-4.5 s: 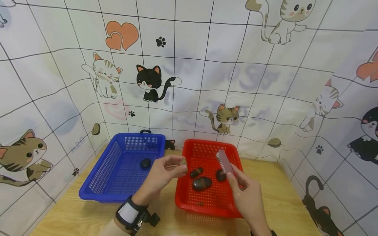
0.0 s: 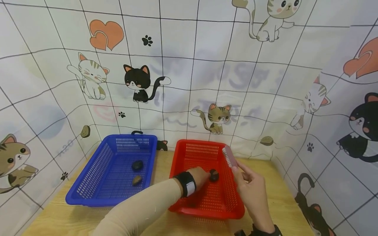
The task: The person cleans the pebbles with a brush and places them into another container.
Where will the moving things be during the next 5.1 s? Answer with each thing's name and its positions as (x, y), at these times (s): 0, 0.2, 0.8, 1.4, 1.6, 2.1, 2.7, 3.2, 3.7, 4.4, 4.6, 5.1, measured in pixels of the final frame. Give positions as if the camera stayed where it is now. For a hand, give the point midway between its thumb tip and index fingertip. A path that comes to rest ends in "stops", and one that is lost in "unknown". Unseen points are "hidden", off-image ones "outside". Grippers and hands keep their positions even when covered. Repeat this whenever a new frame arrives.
pink scrub brush: (232, 159) (232, 159) (230, 159) (228, 159) (228, 158) (223, 161) (210, 166) (208, 167) (202, 170) (203, 169) (203, 171) (200, 172)
large dark oval pebble: hidden hidden hidden (203, 172) (201, 171) (194, 166) (192, 169) (194, 171) (193, 173) (195, 173) (193, 169) (192, 172)
right hand: (236, 163) (236, 163) (235, 164) (233, 163) (232, 163) (228, 165) (214, 169) (211, 172) (205, 176) (206, 175) (205, 176) (204, 177)

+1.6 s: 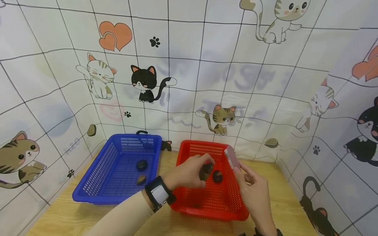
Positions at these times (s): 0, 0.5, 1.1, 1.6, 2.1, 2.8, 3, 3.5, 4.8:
pink scrub brush: (233, 159) (228, 162) (215, 167) (213, 168) (207, 171) (208, 170) (208, 171) (205, 172) (209, 169)
large dark oval pebble: (206, 171) (199, 167) (197, 170) (199, 171) (199, 173) (200, 173) (198, 170) stops
left hand: (212, 176) (206, 167) (201, 164) (201, 166) (202, 167) (203, 166) (200, 163) (201, 166) (200, 162)
right hand: (238, 164) (233, 166) (219, 170) (216, 173) (210, 177) (211, 175) (210, 176) (209, 177) (213, 175)

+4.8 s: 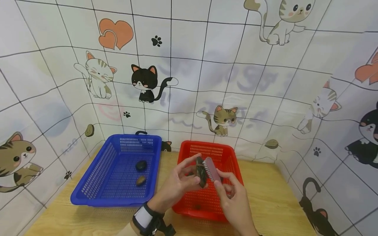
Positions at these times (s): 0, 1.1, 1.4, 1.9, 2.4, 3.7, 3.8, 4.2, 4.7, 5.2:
pink scrub brush: (212, 171) (220, 168) (210, 171) (214, 170) (219, 169) (211, 172) (209, 173) (210, 170) (209, 171) (206, 173)
large dark oval pebble: (201, 172) (199, 168) (202, 175) (203, 173) (202, 171) (198, 168) (197, 167) (200, 170) (199, 171) (196, 167)
left hand: (203, 164) (202, 167) (206, 170) (207, 171) (205, 169) (200, 166) (199, 166) (201, 168) (202, 168) (199, 165)
right hand: (215, 177) (223, 173) (216, 177) (217, 176) (222, 174) (214, 178) (212, 178) (213, 176) (212, 177) (211, 179)

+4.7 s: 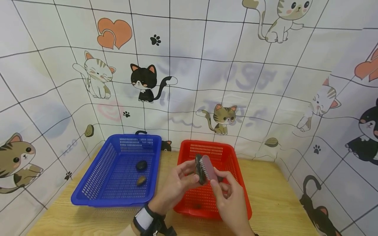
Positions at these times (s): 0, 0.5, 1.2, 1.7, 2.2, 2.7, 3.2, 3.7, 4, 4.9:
pink scrub brush: (209, 170) (207, 172) (206, 171) (213, 162) (229, 158) (223, 160) (216, 164) (207, 170) stops
large dark oval pebble: (200, 170) (196, 166) (195, 165) (199, 170) (198, 170) (196, 168) (190, 170) (192, 168) (195, 168) (196, 167)
left hand: (202, 167) (199, 164) (198, 163) (203, 168) (201, 166) (200, 164) (196, 164) (192, 161) (194, 161) (197, 162)
right hand: (212, 176) (211, 178) (210, 176) (218, 167) (233, 164) (229, 166) (220, 170) (210, 175) stops

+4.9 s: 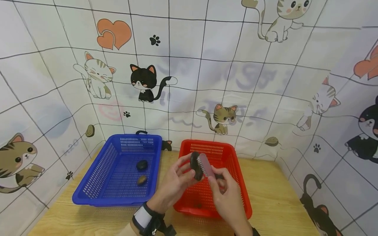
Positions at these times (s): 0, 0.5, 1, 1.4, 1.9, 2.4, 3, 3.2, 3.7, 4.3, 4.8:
large dark oval pebble: (196, 167) (199, 172) (194, 167) (198, 169) (199, 172) (193, 164) (196, 167) (196, 166) (198, 170) (199, 170) (203, 177)
left hand: (197, 161) (200, 165) (198, 164) (199, 164) (201, 167) (197, 163) (197, 163) (199, 165) (199, 166) (201, 167) (204, 171)

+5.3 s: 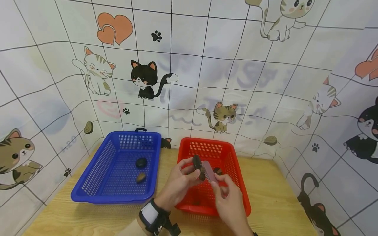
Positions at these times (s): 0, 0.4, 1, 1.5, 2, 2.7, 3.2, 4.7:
pink scrub brush: (209, 174) (210, 169) (207, 169) (211, 168) (212, 167) (213, 167) (205, 169) (211, 167)
right hand: (213, 179) (214, 174) (211, 174) (214, 174) (216, 172) (216, 172) (209, 176) (215, 174)

